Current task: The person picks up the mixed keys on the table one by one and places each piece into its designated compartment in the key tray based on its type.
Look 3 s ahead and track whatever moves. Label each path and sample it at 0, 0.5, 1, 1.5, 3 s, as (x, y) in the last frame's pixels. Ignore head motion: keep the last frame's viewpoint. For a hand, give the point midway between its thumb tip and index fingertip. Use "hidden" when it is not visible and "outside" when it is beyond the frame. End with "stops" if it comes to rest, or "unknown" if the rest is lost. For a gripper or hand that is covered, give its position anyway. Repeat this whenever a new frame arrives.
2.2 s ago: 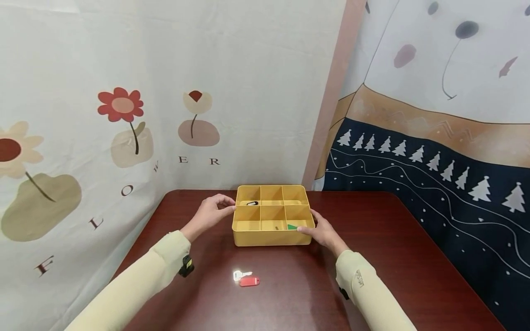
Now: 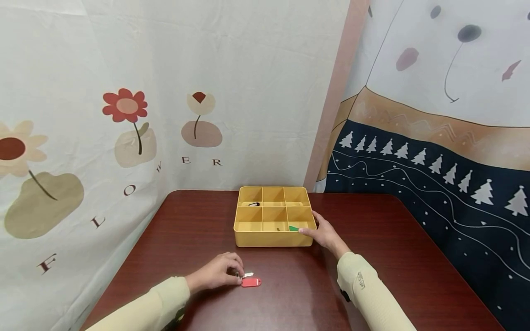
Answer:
silver key with red tag: (249, 280) (251, 279) (246, 269) (246, 254) (248, 217)
left hand: (235, 283) (235, 280) (238, 261) (237, 248) (240, 209)

